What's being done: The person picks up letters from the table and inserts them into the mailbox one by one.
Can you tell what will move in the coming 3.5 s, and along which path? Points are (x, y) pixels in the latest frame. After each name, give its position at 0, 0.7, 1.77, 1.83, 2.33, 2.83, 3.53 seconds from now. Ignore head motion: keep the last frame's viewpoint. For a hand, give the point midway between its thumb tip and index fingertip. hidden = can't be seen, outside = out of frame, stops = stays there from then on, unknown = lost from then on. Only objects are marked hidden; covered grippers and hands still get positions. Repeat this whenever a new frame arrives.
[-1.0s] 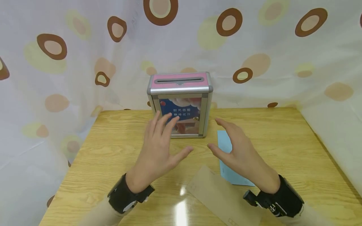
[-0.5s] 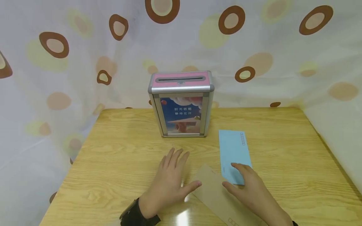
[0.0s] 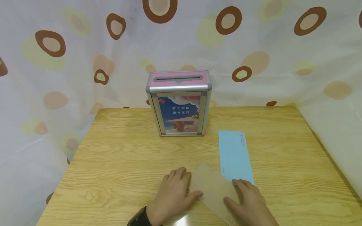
brown paper envelope: (222, 196) (223, 197) (212, 187) (211, 185) (205, 180) (201, 173) (199, 125)
left hand: (199, 180) (197, 185) (191, 168) (190, 167) (183, 164) unknown
right hand: (230, 185) (244, 196) (239, 196) (238, 195) (228, 188) (218, 183) (211, 127)

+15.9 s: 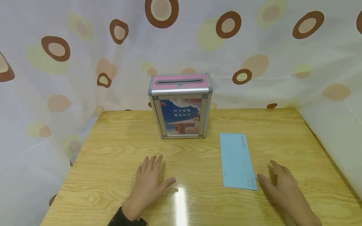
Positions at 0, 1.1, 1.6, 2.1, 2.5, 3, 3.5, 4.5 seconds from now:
light blue envelope: (237, 160) (237, 160) (237, 160) (236, 163) (237, 167) (227, 178) (227, 180) (209, 189)
right hand: (265, 165) (252, 137) (239, 130) (238, 136) (238, 141) (237, 153) (232, 152) (218, 157)

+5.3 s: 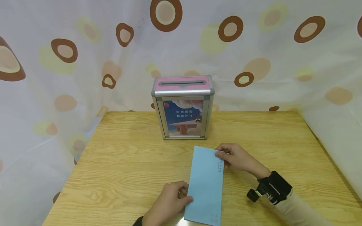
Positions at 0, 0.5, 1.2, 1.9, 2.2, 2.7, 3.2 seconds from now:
light blue envelope: (206, 184) (203, 172) (192, 147) (184, 105) (183, 84) (183, 73) hidden
left hand: (197, 193) (192, 185) (182, 157) (173, 116) (170, 88) (173, 76) unknown
right hand: (218, 154) (216, 144) (206, 134) (201, 105) (199, 82) (198, 71) unknown

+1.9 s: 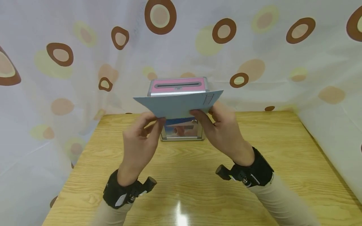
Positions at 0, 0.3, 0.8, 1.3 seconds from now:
light blue envelope: (178, 105) (177, 85) (178, 74) hidden
left hand: (168, 117) (165, 89) (167, 77) unknown
right hand: (195, 106) (192, 83) (192, 72) unknown

